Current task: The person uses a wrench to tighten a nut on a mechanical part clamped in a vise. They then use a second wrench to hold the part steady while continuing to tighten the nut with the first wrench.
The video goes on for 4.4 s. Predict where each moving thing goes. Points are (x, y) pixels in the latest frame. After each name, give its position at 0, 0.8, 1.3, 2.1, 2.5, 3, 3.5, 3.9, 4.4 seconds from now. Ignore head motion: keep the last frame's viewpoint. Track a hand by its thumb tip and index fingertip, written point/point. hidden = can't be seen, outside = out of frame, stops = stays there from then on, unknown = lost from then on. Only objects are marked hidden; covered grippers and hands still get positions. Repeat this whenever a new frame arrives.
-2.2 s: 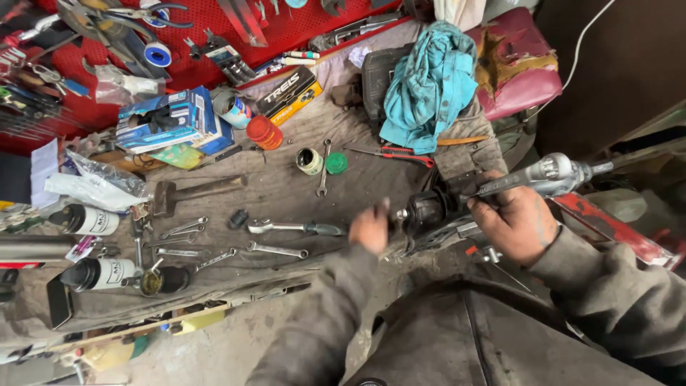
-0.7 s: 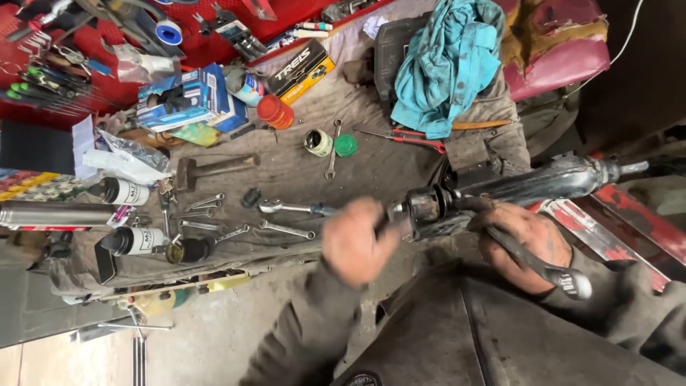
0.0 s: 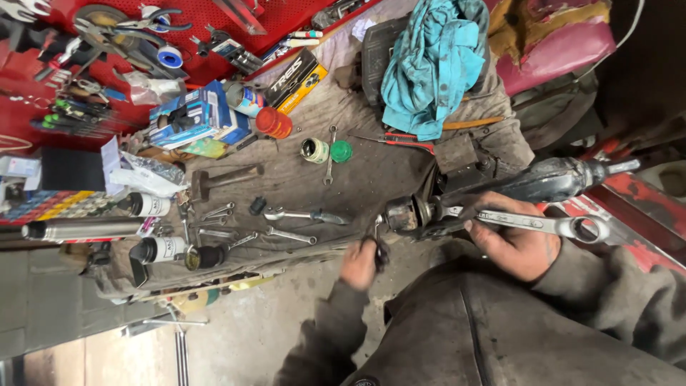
large silver combination wrench: (525, 222) (527, 205) (527, 195) (474, 148) (483, 189) (496, 275) (515, 239) (517, 230) (521, 220)
small silver combination wrench: (377, 238) (372, 204) (373, 242) (366, 201) (362, 211) (355, 232) (370, 218) (365, 245) (358, 206)
left hand: (370, 238)/(382, 251) (370, 189)/(359, 185) (373, 276)/(380, 287) (361, 172)/(365, 170) (373, 209)/(373, 205) (373, 231)/(373, 213) (365, 205)/(364, 217) (376, 265)/(371, 243) (356, 172)/(353, 167)
right hand: (474, 227)/(470, 220) (477, 221)/(473, 214) (477, 217)/(473, 212) (453, 191)/(445, 179) (456, 221)/(448, 201) (469, 263)/(451, 238) (475, 241)/(465, 226) (480, 233)/(472, 222) (482, 229)/(476, 221)

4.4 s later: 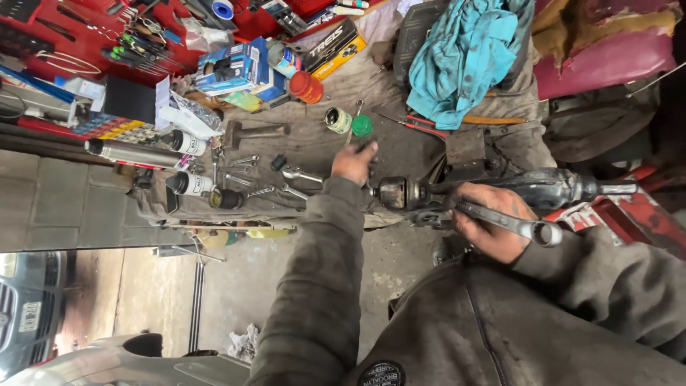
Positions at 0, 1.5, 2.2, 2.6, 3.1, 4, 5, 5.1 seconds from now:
small silver combination wrench: (368, 180) (362, 214) stops
left hand: (372, 148)/(371, 143) (405, 202)/(374, 178) (410, 215)/(367, 177) (412, 206)/(368, 177) (412, 205)/(372, 180) (411, 207)/(374, 180) (416, 214)/(373, 176) (416, 212)/(374, 175)

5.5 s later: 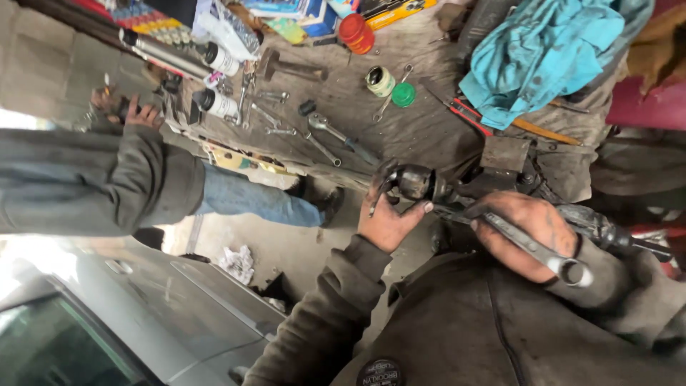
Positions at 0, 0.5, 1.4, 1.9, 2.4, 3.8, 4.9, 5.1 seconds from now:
large silver combination wrench: (522, 239) (537, 229) (539, 231) (543, 234) (536, 227) (553, 142) (453, 166) (456, 166)
small silver combination wrench: (378, 196) (388, 195) (391, 194) (392, 195) (389, 192) (398, 169) (383, 178) (375, 182)
left hand: (427, 205)/(398, 165) (430, 207)/(397, 170) (428, 207)/(397, 169) (431, 206)/(398, 170) (410, 212)/(403, 157) (409, 202)/(430, 168) (392, 195)/(407, 160) (373, 183)/(387, 162)
right hand: (486, 235)/(479, 220) (484, 226)/(479, 213) (487, 225)/(482, 213) (488, 224)/(486, 213) (484, 220)/(479, 209) (489, 171)/(506, 158) (449, 202)/(462, 179) (452, 204)/(469, 182)

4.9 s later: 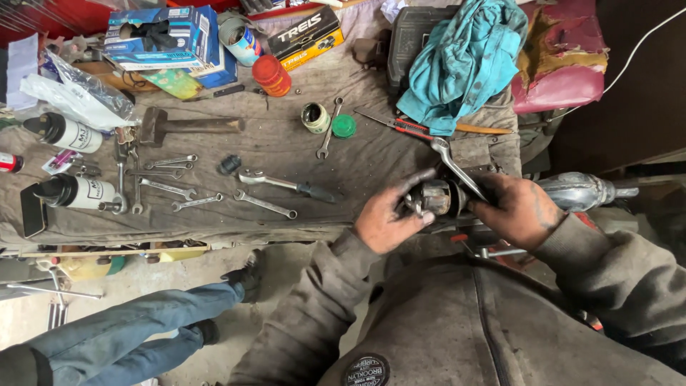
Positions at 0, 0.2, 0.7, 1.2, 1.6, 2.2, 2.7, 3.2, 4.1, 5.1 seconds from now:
small silver combination wrench: (412, 205) (405, 213) (399, 171) (370, 191) (376, 190) (397, 188) (384, 186) (377, 182) (386, 176) (376, 204)
left hand: (431, 220)/(434, 177) (403, 215)/(411, 186) (396, 206)/(394, 205) (408, 205)/(398, 199) (409, 204)/(401, 195) (408, 198)/(403, 194) (409, 204)/(400, 199) (404, 202)/(399, 195) (408, 202)/(404, 196) (393, 197)/(401, 191)
right hand: (475, 209)/(472, 183) (476, 210)/(477, 185) (475, 208)/(473, 187) (475, 209)/(476, 184) (474, 209)/(475, 182) (474, 207)/(473, 187) (471, 215)/(470, 179) (464, 212)/(460, 180) (462, 214)/(457, 179) (464, 215)/(462, 181)

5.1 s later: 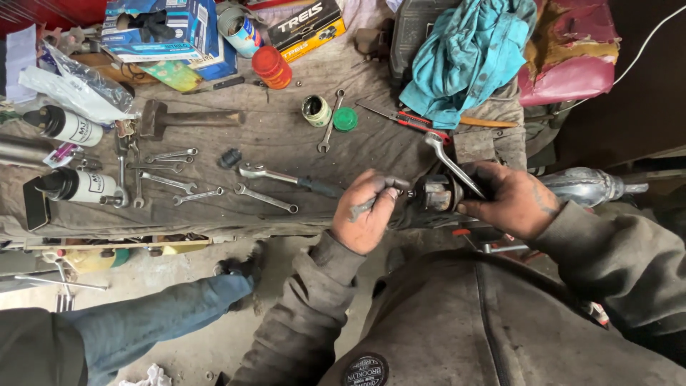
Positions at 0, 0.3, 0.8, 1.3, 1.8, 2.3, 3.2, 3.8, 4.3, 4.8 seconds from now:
large silver combination wrench: (456, 168) (472, 163) (463, 169) (461, 169) (461, 168) (460, 169) (462, 169) (609, 184) (572, 232) (546, 249)
small silver combination wrench: (375, 199) (393, 192) (406, 186) (411, 180) (385, 171) (379, 157) (402, 175) (400, 156) stops
left hand: (392, 192)/(401, 186) (396, 190)/(400, 187) (410, 193)/(390, 205) (409, 191)/(400, 192) (395, 183)/(394, 189) (396, 162)/(388, 165) (416, 182)/(402, 187) (414, 175)/(403, 179) stops
right hand: (465, 210)/(464, 176) (474, 206)/(479, 169) (474, 208)/(476, 180) (471, 205)/(472, 185) (471, 204)/(474, 183) (474, 205)/(474, 181) (473, 205)/(474, 185) (560, 184)/(554, 186) (514, 218)/(522, 203) (500, 222)/(507, 209)

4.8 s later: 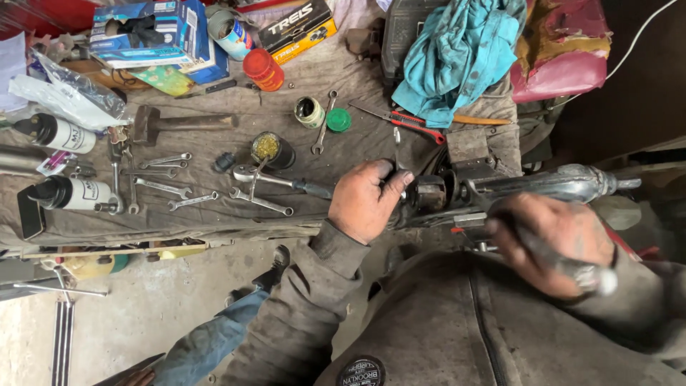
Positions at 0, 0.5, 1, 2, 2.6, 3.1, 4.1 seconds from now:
large silver combination wrench: (541, 249) (547, 197) (522, 115) (507, 110) (499, 110) (500, 112) (482, 107)
small silver combination wrench: (398, 155) (403, 171) (398, 236) (394, 163) (385, 209) (405, 210) (393, 218)
left hand: (410, 176)/(392, 181) (411, 187)/(392, 189) (415, 282)/(408, 233) (392, 120)/(401, 109) (384, 222)/(382, 224) (427, 238)/(428, 198) (406, 245)/(396, 222)
right hand: (494, 222)/(502, 209) (488, 191)/(504, 193) (476, 142)/(480, 139) (465, 154)/(462, 146) (460, 157)/(462, 147) stops

